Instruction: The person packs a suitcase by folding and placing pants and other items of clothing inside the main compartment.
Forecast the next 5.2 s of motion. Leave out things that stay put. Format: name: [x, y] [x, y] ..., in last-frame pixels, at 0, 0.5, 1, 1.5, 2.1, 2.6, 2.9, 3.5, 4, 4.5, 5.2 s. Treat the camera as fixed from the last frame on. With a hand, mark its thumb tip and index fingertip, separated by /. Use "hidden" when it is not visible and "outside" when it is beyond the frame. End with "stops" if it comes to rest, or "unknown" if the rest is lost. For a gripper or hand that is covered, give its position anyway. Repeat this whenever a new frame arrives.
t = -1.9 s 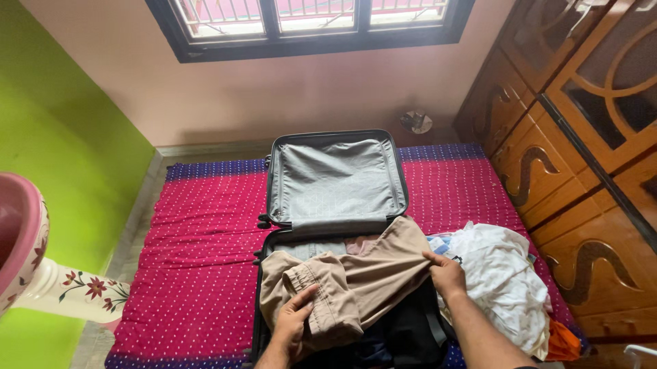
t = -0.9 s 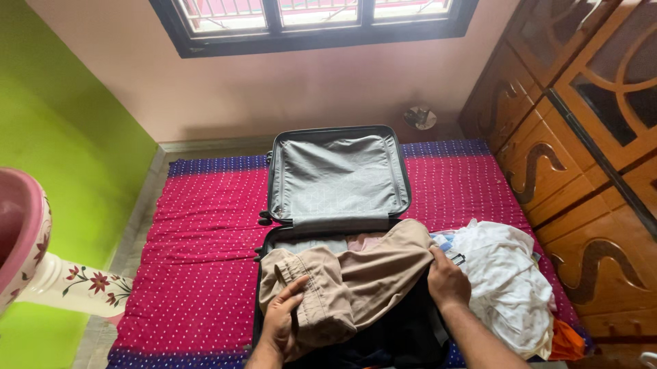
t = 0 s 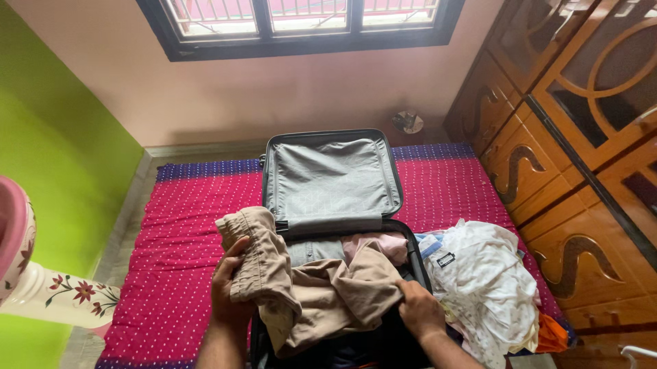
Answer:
beige pants: [318, 292] [321, 285] [315, 275] [292, 254] [337, 220] [341, 253] [342, 251] [342, 259] [343, 263] [341, 269] [338, 269]
left hand: [236, 257]/[248, 236] [225, 256]/[239, 234] [206, 258]/[216, 232] [168, 264]/[168, 228] [305, 294]/[300, 253] [344, 358]/[344, 319] [343, 343]/[330, 303] [340, 351]/[334, 344] [352, 334]/[344, 333] [353, 353]/[347, 333] [335, 368]/[341, 352]
right hand: [405, 299]/[398, 281] [432, 258]/[432, 231] [437, 224]/[424, 211] [422, 201]/[421, 186] [373, 141]/[369, 121] [353, 270]/[350, 272] [347, 333]/[336, 296] [360, 358]/[353, 350] [358, 352]/[357, 337] [358, 340]/[353, 341] outside/[353, 355]

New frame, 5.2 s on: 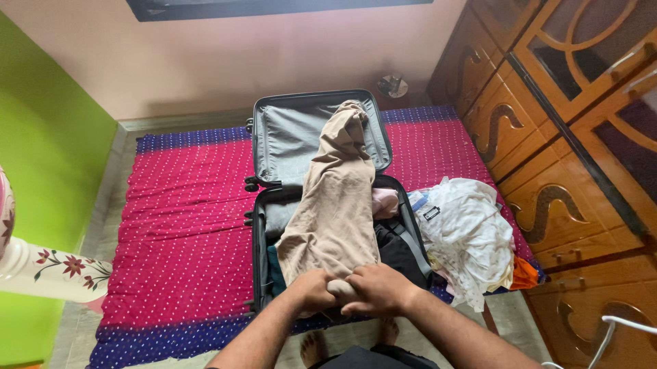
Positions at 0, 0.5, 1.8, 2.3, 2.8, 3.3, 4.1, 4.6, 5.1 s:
beige pants: [335, 213] [334, 213] [341, 220] [342, 218] [344, 220] [346, 224] [351, 233] [347, 239] [349, 243]
left hand: [335, 302]/[339, 289] [335, 333]/[340, 268] [343, 325]/[346, 273] [329, 305]/[329, 283] [345, 307]/[344, 271] [338, 286]/[344, 258] [331, 318]/[343, 264] [328, 301]/[335, 280] [345, 284]/[353, 259]
right hand: [350, 307]/[351, 288] [353, 302]/[349, 289] [367, 295]/[350, 280] [363, 314]/[342, 265] [366, 296]/[350, 270] [365, 291]/[349, 265] [374, 293]/[355, 277] [363, 295]/[356, 279] [361, 279]/[352, 274]

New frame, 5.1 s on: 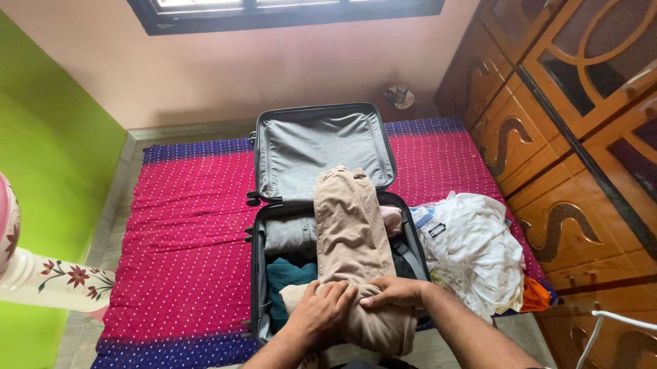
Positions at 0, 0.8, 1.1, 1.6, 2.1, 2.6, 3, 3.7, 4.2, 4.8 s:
beige pants: [351, 266] [348, 274] [351, 279] [353, 279] [354, 288] [355, 292] [342, 292] [345, 296] [335, 295] [335, 295]
left hand: [346, 310]/[355, 284] [334, 334]/[343, 312] [335, 362]/[361, 296] [334, 321]/[344, 301] [333, 325]/[343, 291] [340, 326]/[356, 299] [331, 329]/[343, 298] [329, 331]/[338, 290] [315, 317]/[335, 289] [333, 330]/[329, 280]
right hand: [363, 305]/[355, 297] [368, 332]/[349, 305] [373, 311]/[356, 304] [367, 313]/[359, 293] [365, 310]/[357, 302] [368, 301]/[359, 301] [364, 342]/[347, 295] [364, 313]/[353, 292] [361, 337]/[333, 282] [356, 315]/[339, 288]

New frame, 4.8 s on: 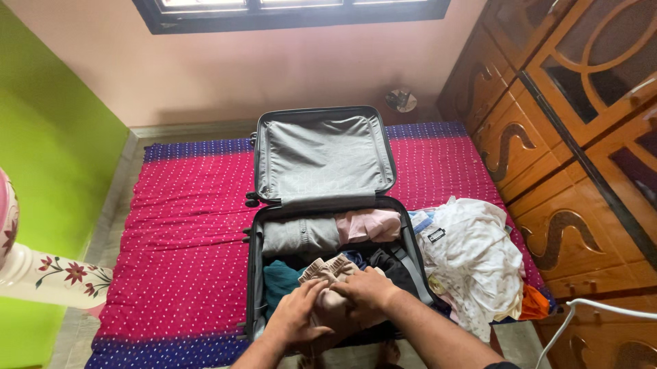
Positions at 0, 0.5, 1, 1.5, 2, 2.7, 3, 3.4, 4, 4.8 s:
beige pants: [332, 297] [333, 304] [330, 292] [329, 294] [337, 281] [367, 216] [370, 215] [365, 244] [366, 244] [358, 244]
left hand: [328, 334]/[325, 282] [321, 310]/[331, 282] [326, 315]/[325, 279] [319, 311]/[324, 274] [320, 292]/[332, 261] [355, 220]/[367, 195] [354, 221]/[368, 198] [350, 257]/[361, 234] [354, 264]/[359, 241] [405, 275]/[376, 253]
right hand: [352, 319]/[335, 291] [350, 312]/[336, 282] [353, 324]/[324, 275] [347, 302]/[332, 279] [352, 285]/[337, 263] [383, 223]/[372, 196] [382, 226]/[375, 199] [382, 262]/[366, 233] [379, 253]/[362, 233] [374, 247]/[356, 232]

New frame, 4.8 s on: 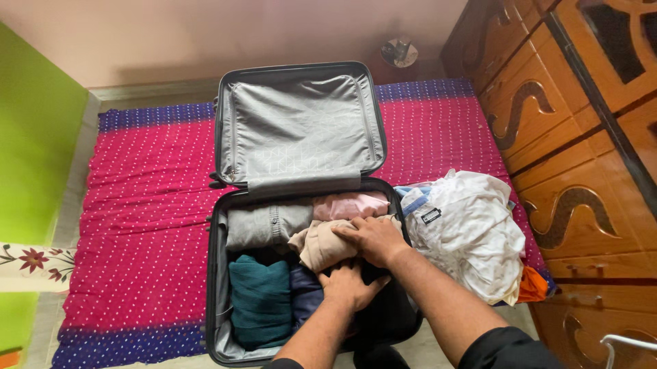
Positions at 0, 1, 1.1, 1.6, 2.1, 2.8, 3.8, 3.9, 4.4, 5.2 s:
grey suitcase strap with buckle: hidden hidden hidden hidden hidden hidden [398, 258] [398, 257] [391, 236] [390, 238]
rolled navy garment: [308, 294] [328, 293] [326, 298] [319, 311] [324, 307] [325, 310] [287, 281] stops
left hand: [390, 280]/[359, 249] [325, 274]/[312, 266] [327, 272]/[302, 260] [334, 291]/[313, 265] [329, 300]/[313, 269] [329, 307]/[313, 275] [368, 260]/[390, 245] [370, 255]/[389, 240] [362, 247]/[369, 232] [359, 254]/[374, 235]
right hand: [356, 245]/[335, 228] [333, 251]/[337, 233] [327, 249]/[326, 228] [327, 248]/[311, 232] [319, 262]/[312, 251] [330, 265]/[322, 259] [395, 265]/[398, 259] [395, 266]/[400, 260] [393, 253]/[393, 247] [403, 234]/[400, 242]

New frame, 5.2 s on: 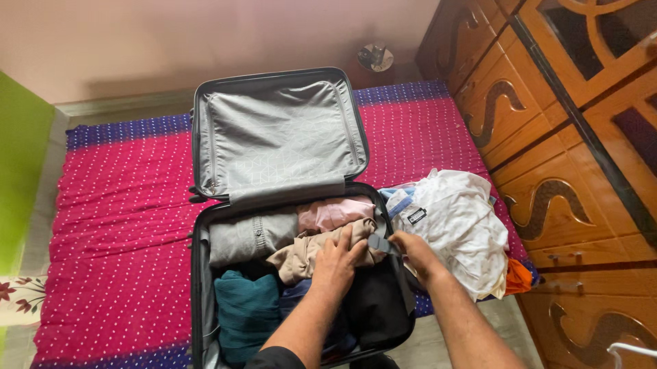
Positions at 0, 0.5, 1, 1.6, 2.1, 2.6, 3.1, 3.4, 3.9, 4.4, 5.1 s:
grey suitcase strap with buckle: [380, 243] [393, 240] [393, 236] [386, 235] [384, 233] [385, 227] [376, 228] [375, 230] [372, 228] [361, 238] [359, 241]
left hand: [350, 261]/[364, 241] [356, 257]/[368, 238] [363, 257]/[372, 242] [356, 277]/[373, 258] [366, 271]/[369, 264] [345, 274]/[340, 237] [340, 285]/[333, 244] [341, 283]/[333, 242] [309, 274]/[300, 255] [227, 312]/[220, 292] [215, 313]/[212, 318]
right hand: [393, 238]/[390, 245] [390, 243]/[388, 231] [397, 244]/[401, 230] [397, 237]/[396, 233] [395, 240]/[396, 234] [384, 236]/[395, 213] [361, 259]/[355, 259] [364, 268]/[354, 250] [356, 253]/[355, 242] [339, 264]/[336, 251] [338, 271]/[333, 258]

